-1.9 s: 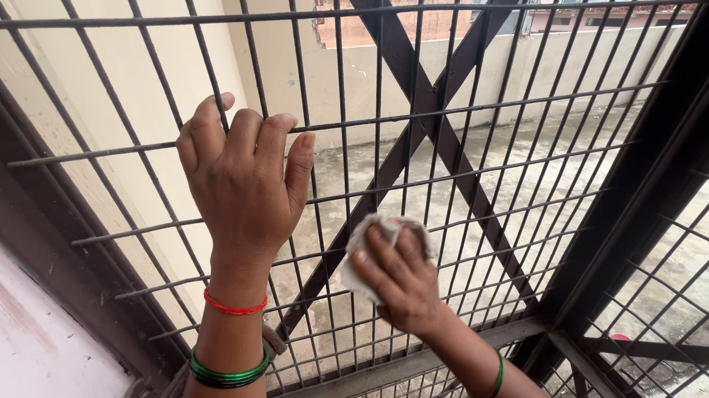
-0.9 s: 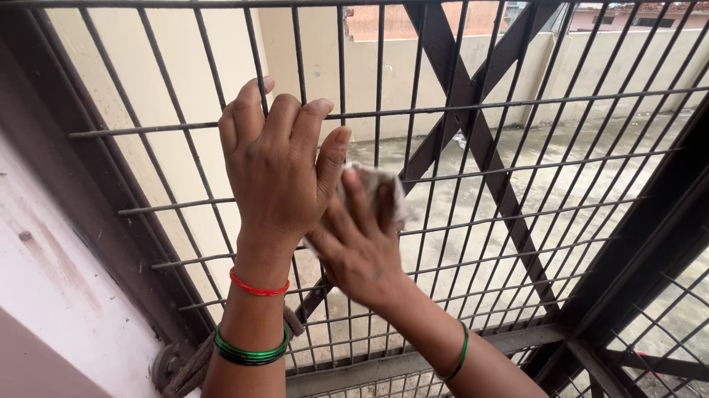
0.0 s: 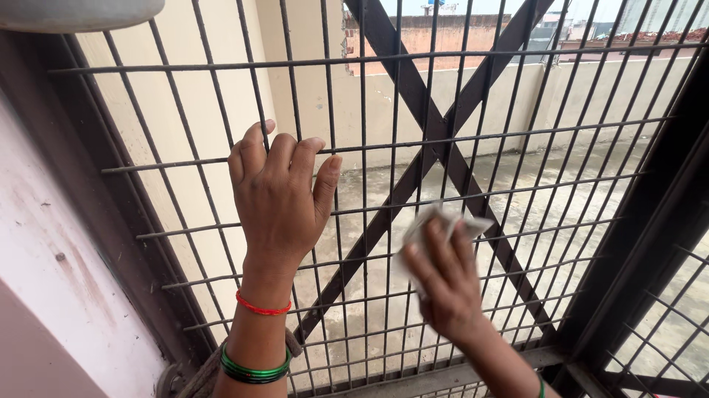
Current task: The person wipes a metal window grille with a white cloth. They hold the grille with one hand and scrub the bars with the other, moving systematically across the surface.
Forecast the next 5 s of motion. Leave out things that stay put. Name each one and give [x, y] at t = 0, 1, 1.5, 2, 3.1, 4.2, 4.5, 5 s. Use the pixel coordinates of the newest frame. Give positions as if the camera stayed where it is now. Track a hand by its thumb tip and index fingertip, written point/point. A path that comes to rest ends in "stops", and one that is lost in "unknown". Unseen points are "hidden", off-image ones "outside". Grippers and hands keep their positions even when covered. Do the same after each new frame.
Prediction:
white cleaning cloth: [440, 240] [457, 230] [477, 232] [349, 294] [340, 305] [399, 241] [391, 304] [383, 305]
right hand: [417, 263]/[411, 238] [446, 241]/[448, 218] [462, 219]/[467, 198] [358, 297]/[353, 260] [339, 308]/[322, 280] [394, 235]/[412, 202] [378, 312]/[379, 279] [371, 311]/[375, 282]

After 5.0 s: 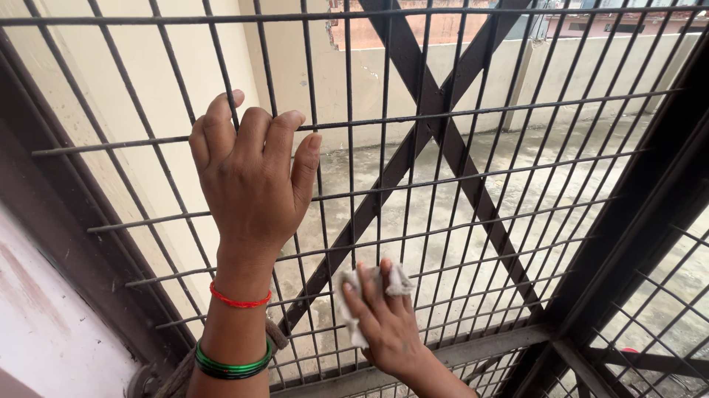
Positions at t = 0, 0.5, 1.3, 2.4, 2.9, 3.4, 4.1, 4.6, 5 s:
white cleaning cloth: [371, 298] [382, 294] [369, 247] [332, 295] [373, 230] [479, 172] [382, 121] [488, 127] [331, 291]
left hand: [318, 136]/[296, 124] [319, 135]/[298, 122] [321, 139]/[299, 122] [318, 139]/[297, 123] [314, 135]/[294, 123] [319, 140]/[298, 123] [317, 153]/[298, 123] [321, 157]/[298, 127] [311, 170]/[293, 138]
right hand: [359, 305]/[362, 276] [363, 303]/[367, 268] [348, 269]/[350, 222] [329, 300]/[304, 275] [350, 245]/[340, 221] [449, 191]/[448, 175] [353, 153]/[356, 111] [437, 158]/[441, 116] [329, 306]/[302, 282]

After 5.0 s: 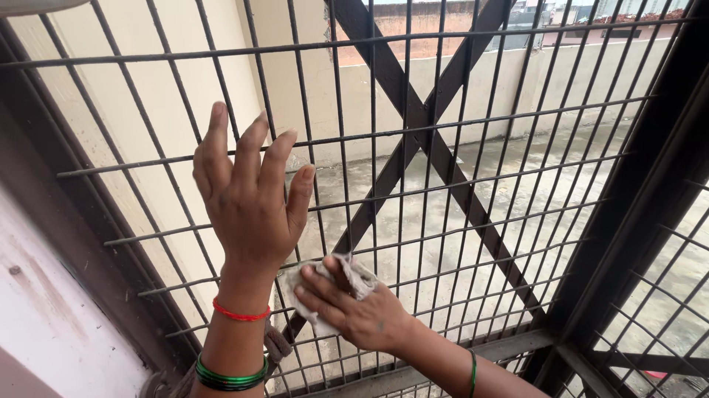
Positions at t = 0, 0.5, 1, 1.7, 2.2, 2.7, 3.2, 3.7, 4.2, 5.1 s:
white cleaning cloth: [329, 291] [359, 283] [224, 103] [269, 83] [384, 215] [383, 202] [378, 130] [286, 98] [388, 250] [395, 267]
left hand: [304, 175]/[287, 146] [383, 328]/[351, 291] [253, 118]/[239, 65] [298, 125]/[268, 73] [368, 217]/[352, 173] [403, 213]/[407, 175] [404, 156]/[401, 112] [334, 141]/[294, 88] [379, 258]/[392, 231] [375, 250]/[363, 210]
right hand: [329, 306]/[301, 283] [407, 314]/[357, 286] [449, 161]/[471, 114] [466, 146]/[483, 112] [473, 149]/[508, 119] [467, 157]/[488, 132] stops

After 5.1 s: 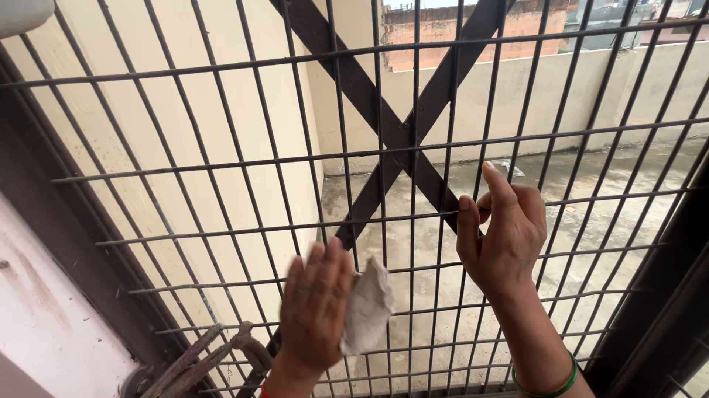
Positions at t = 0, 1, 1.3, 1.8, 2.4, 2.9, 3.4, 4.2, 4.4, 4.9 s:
white cleaning cloth: [361, 306] [319, 263] [303, 275] [412, 297] [414, 233] [314, 73] [314, 190] [240, 177] [317, 166] [232, 254]
left hand: [346, 285]/[333, 242] [351, 265]/[325, 233] [316, 283]/[266, 249] [433, 299]/[426, 249] [443, 245]/[452, 196] [343, 111]/[307, 61] [320, 205]/[296, 147] [267, 203]/[219, 143] [346, 177]/[326, 128] [217, 286]/[147, 239]
right hand: [462, 194]/[484, 166] [462, 195]/[484, 168] [463, 195]/[484, 167] [464, 195]/[486, 169] [469, 192]/[492, 166] [467, 194]/[489, 167] [474, 192]/[491, 166] stops

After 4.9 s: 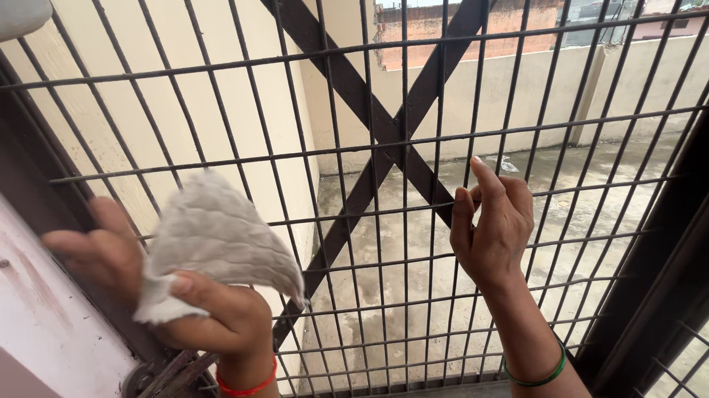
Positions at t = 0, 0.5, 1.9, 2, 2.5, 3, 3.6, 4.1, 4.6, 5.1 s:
white cleaning cloth: [216, 243] [354, 256] [282, 298] [337, 206] [252, 307] [311, 247] [351, 212] [406, 131] [417, 213] [377, 319]
left hand: [202, 274]/[132, 229] [385, 282]/[381, 238] [223, 153]/[212, 134] [218, 159]/[216, 142] [212, 169]/[214, 148] [273, 161]/[263, 127] [283, 167]/[274, 139] [278, 171]/[276, 146] stops
right hand: [461, 186]/[474, 161] [457, 187]/[470, 162] [287, 278]/[289, 241] [319, 201]/[333, 164] [262, 309]/[243, 283] [266, 281]/[254, 247] [320, 230]/[315, 195] [379, 168]/[383, 123] [391, 232]/[392, 193] [367, 316]/[361, 280]

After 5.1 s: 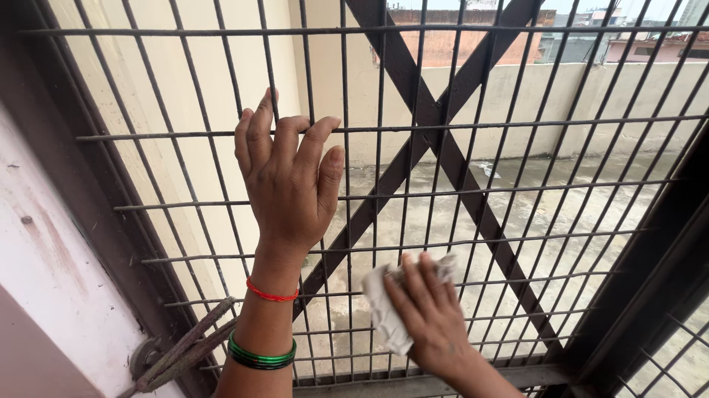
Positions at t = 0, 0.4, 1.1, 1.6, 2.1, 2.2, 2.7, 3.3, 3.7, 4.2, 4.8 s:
white cleaning cloth: [404, 298] [384, 233] [319, 265] [355, 189] [427, 113] [402, 119] [424, 97] [368, 240] [403, 67] [314, 61] [358, 95]
left hand: [339, 144]/[334, 120] [338, 148]/[332, 122] [332, 140]/[330, 118] [337, 157]/[319, 104] [327, 155]/[315, 117] [323, 158]/[301, 104] [319, 166]/[287, 98] [327, 163]/[318, 117] [322, 165]/[291, 99] [323, 169]/[281, 101] [285, 146]/[287, 125]
right hand: [391, 297]/[392, 261] [369, 235]/[364, 206] [313, 277]/[292, 247] [305, 225]/[295, 187] [387, 143]/[402, 98] [355, 152]/[368, 107] [370, 136]/[379, 87] [354, 247]/[356, 216] [353, 108]/[356, 55] [313, 112]/[296, 64] [361, 115]/[357, 68]

